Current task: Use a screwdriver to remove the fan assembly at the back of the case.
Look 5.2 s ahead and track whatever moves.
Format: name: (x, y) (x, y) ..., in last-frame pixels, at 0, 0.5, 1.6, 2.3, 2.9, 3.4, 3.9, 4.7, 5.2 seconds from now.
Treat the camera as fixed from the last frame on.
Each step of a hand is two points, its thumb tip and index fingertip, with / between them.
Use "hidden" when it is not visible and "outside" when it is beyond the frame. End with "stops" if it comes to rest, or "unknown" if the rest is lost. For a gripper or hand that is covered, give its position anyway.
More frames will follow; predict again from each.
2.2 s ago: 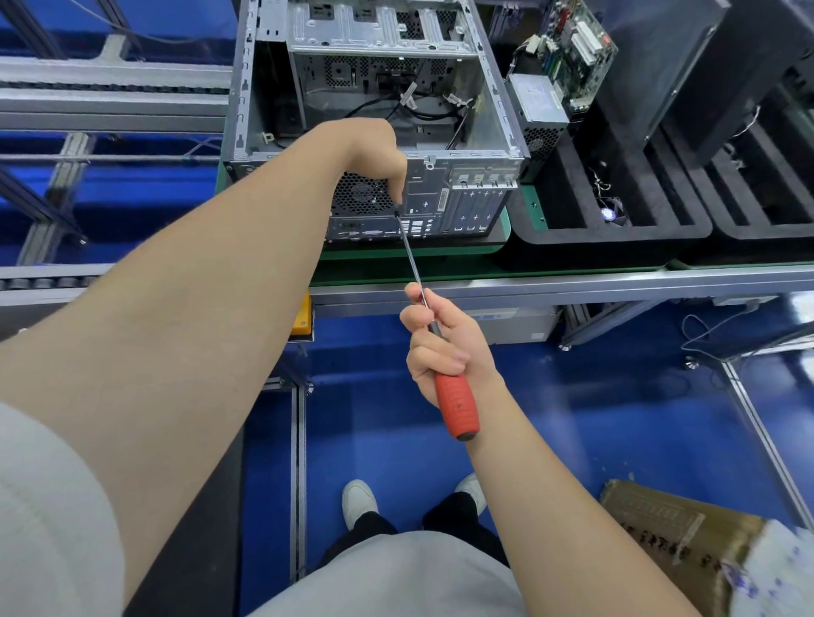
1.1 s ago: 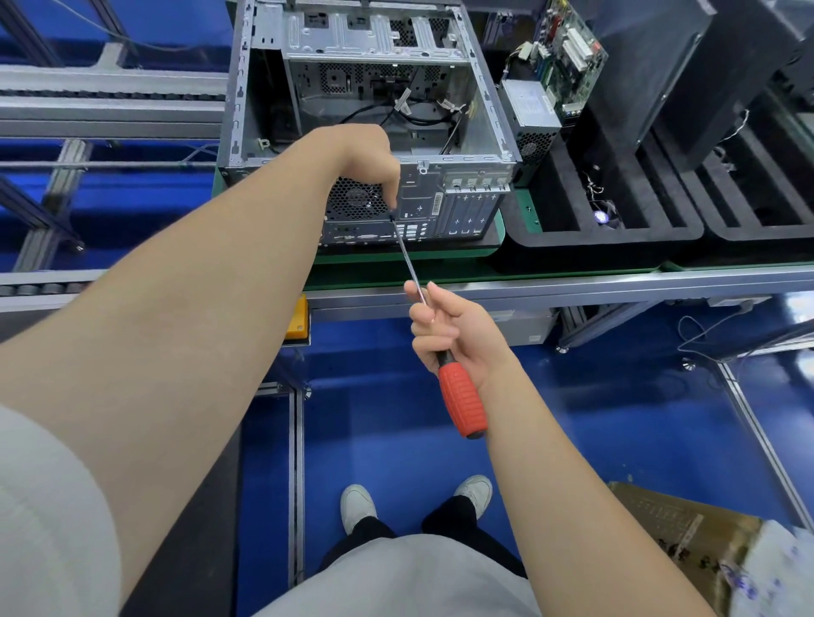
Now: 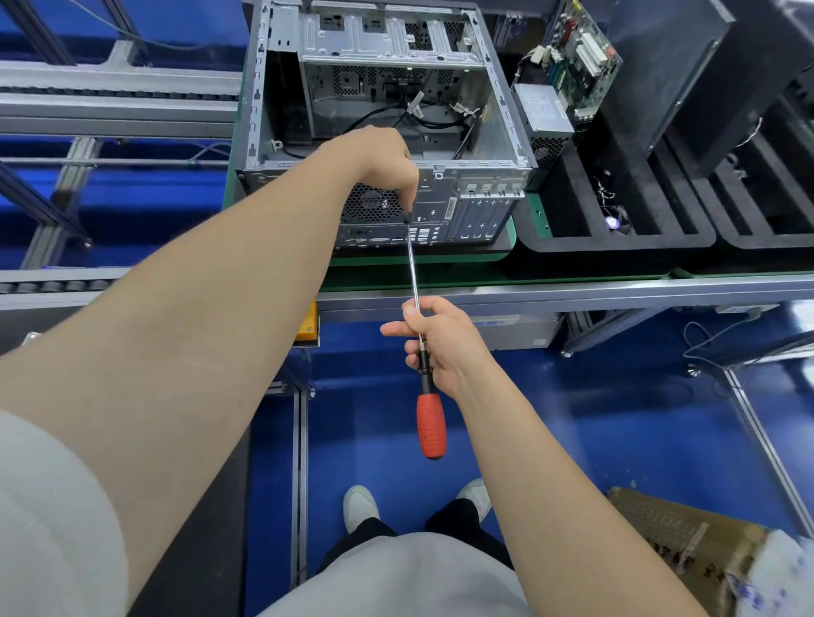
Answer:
red-handled screwdriver: (421, 341) (421, 340) (423, 339) (469, 338) (567, 256) (570, 245) (634, 214) (633, 216) (644, 211)
left hand: (414, 211)/(402, 197) (437, 188)/(407, 188) (406, 228)/(423, 228) (485, 257)/(501, 264) (566, 218)/(570, 235) (553, 205)/(548, 220) (640, 204)/(630, 196) (626, 215)/(624, 198) (631, 204)/(625, 185)
right hand: (405, 310)/(403, 309) (408, 310)/(406, 307) (410, 310)/(405, 307) (468, 318)/(458, 324) (581, 221)/(575, 241) (585, 211)/(572, 219) (656, 206)/(647, 195) (646, 206)/(655, 209) (643, 186)/(642, 195)

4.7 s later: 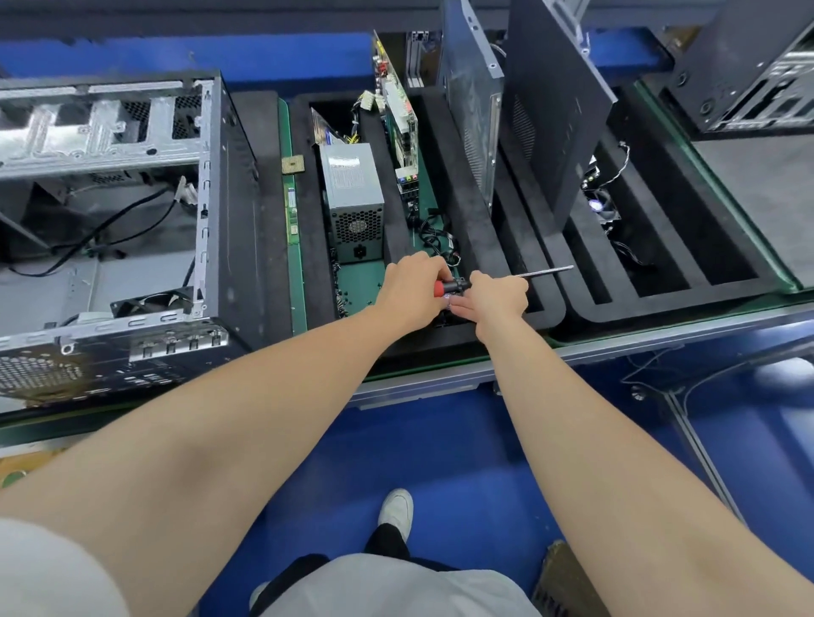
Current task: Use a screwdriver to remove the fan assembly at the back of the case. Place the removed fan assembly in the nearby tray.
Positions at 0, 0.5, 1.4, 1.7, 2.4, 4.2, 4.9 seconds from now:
black case fan: (153, 304) (153, 304) (153, 304) (198, 290) (136, 145) (355, 254) (353, 248)
left hand: (449, 298)/(447, 277) (442, 293)/(437, 266) (123, 269)/(132, 259) (134, 305)/(143, 308) (3, 98)/(58, 123) (320, 248)/(322, 243) (323, 257)/(332, 239)
right hand: (478, 282)/(493, 282) (461, 265)/(465, 273) (130, 247)/(128, 247) (148, 302)/(157, 283) (52, 141)/(100, 168) (354, 262)/(337, 239) (367, 240)/(353, 224)

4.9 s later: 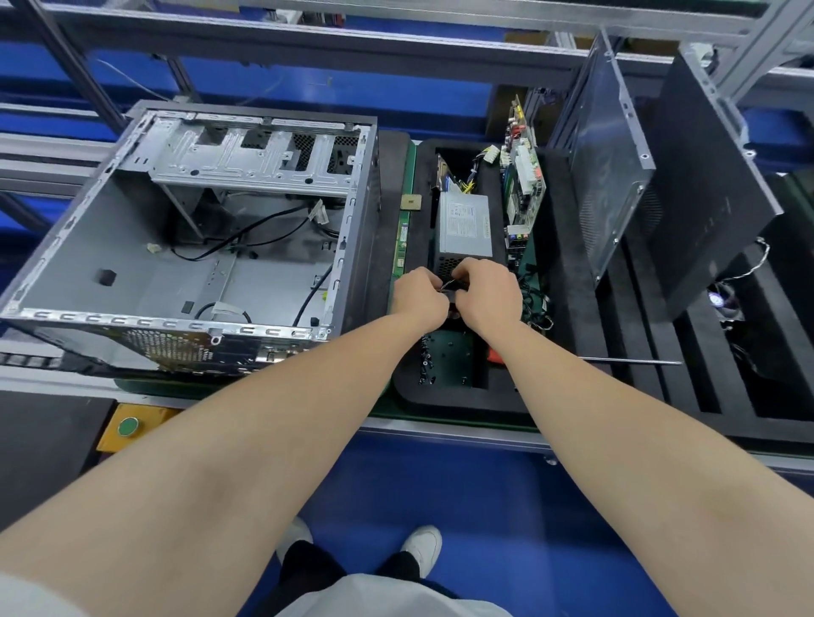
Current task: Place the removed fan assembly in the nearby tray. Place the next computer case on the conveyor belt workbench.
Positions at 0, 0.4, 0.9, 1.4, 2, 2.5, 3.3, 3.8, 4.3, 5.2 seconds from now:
red-handled screwdriver: (585, 359) (585, 359) (580, 358) (573, 353) (381, 421) (153, 495) outside outside outside outside
left hand: (426, 298)/(437, 281) (494, 318)/(501, 316) (543, 359)/(557, 347) (537, 363)/(533, 354) (345, 439)/(303, 457) (145, 510)/(112, 543) outside outside (91, 435)/(104, 434) (98, 436)/(109, 433)
right hand: (468, 289)/(458, 271) (517, 289)/(514, 293) (586, 356)/(595, 354) (566, 346)/(572, 349) (378, 403)/(372, 402) (167, 459)/(150, 471) outside outside (137, 435)/(128, 445) (126, 433)/(137, 435)

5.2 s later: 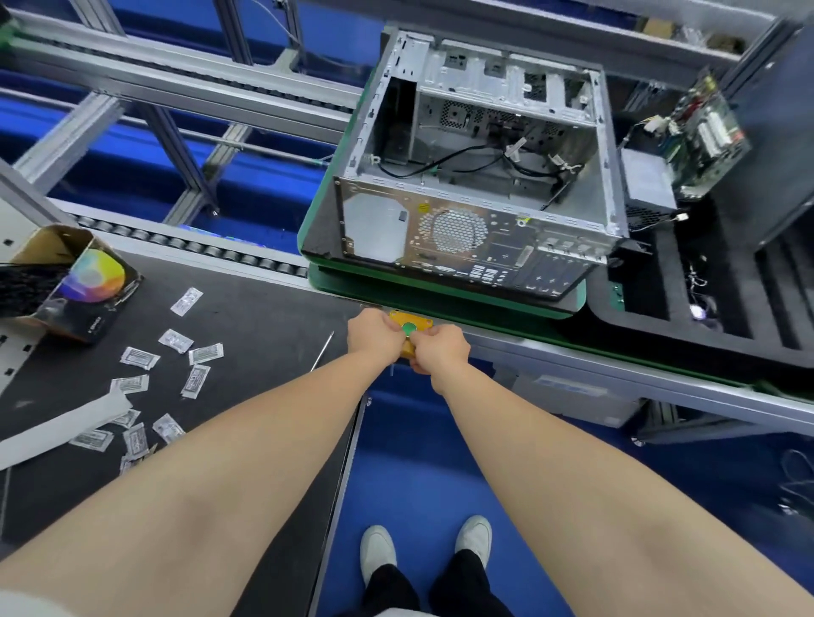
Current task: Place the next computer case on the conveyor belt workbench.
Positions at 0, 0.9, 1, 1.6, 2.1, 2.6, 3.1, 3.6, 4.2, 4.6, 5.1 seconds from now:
left hand: (395, 333)/(400, 333) (472, 315)/(482, 316) (488, 318)/(496, 318) (581, 351)/(594, 351) (630, 355)/(642, 356) (708, 339)/(716, 339) (686, 291)/(694, 290) (694, 173)/(698, 173) (735, 79)/(674, 66) (688, 74)/(663, 59) (679, 89)/(662, 76)
right hand: (417, 335)/(418, 340) (495, 325)/(484, 322) (510, 324)/(500, 323) (601, 353)/(592, 351) (642, 361)/(635, 357) (706, 341)/(704, 339) (687, 293)/(683, 291) (720, 181)/(714, 176) outside outside outside

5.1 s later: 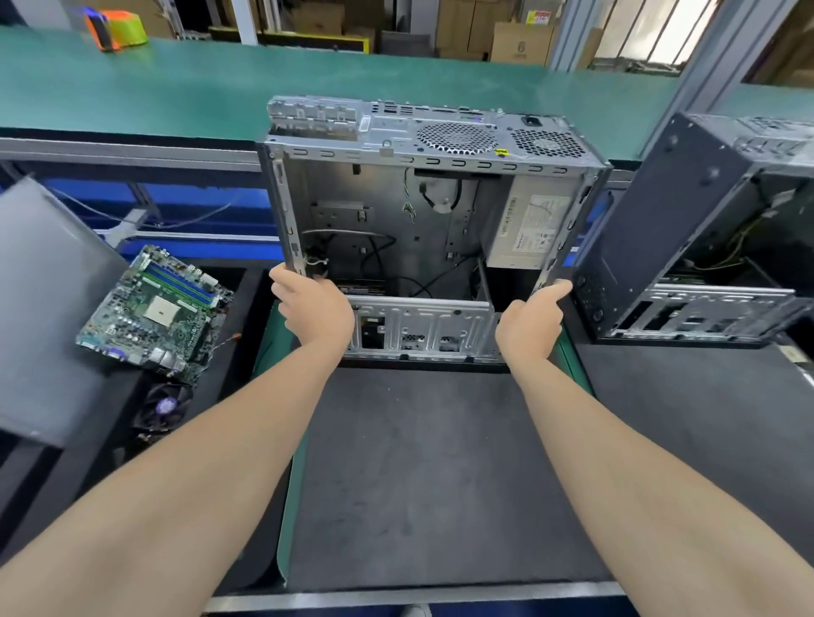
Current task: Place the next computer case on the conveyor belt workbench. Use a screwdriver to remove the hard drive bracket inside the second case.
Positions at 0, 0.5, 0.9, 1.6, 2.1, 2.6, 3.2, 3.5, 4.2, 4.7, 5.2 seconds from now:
open computer case with power supply: (430, 237) (417, 329) (432, 368) (452, 384) (437, 386) (432, 388) (441, 377) (449, 361) stops
left hand: (308, 282)/(288, 272) (282, 354)/(256, 336) (273, 391)/(245, 367) (294, 385)/(266, 363) (315, 360)/(292, 355) (322, 365)/(295, 355) (363, 400)/(315, 359) (321, 477)/(305, 432) outside outside outside
right hand: (534, 311)/(552, 290) (558, 388)/(587, 365) (576, 412)/(612, 383) (603, 406)/(621, 382) (562, 380)/(574, 372) (548, 375)/(560, 369) (477, 388)/(514, 356) (364, 455)/(385, 418) outside outside outside

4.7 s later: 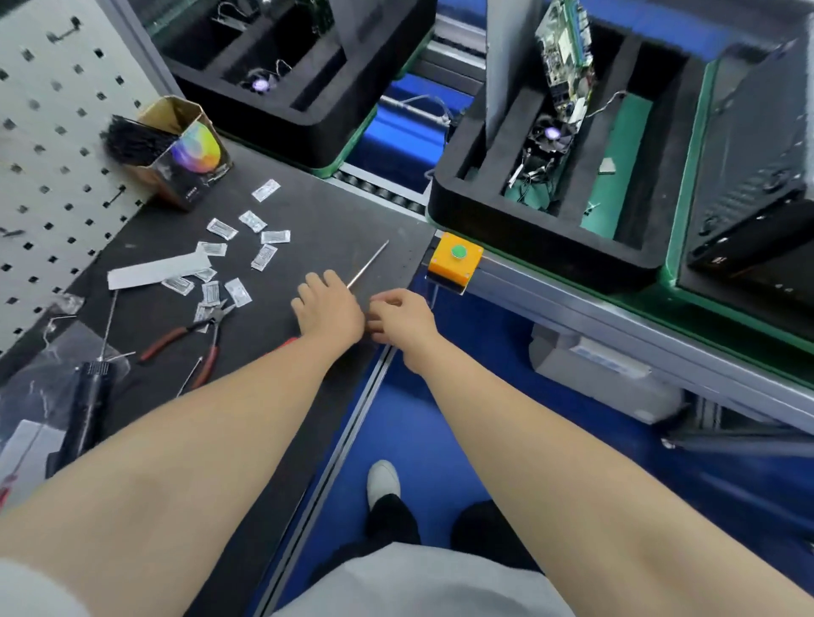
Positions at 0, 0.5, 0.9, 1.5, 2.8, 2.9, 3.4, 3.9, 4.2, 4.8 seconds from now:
red-handled screwdriver: (331, 300) (405, 269) (611, 197) outside outside outside outside outside outside outside
left hand: (349, 298)/(328, 282) (401, 253)/(409, 263) (623, 182)/(645, 128) outside outside outside outside outside outside outside
right hand: (375, 306)/(372, 300) (400, 299)/(402, 298) (626, 224)/(599, 248) outside outside outside outside outside outside outside

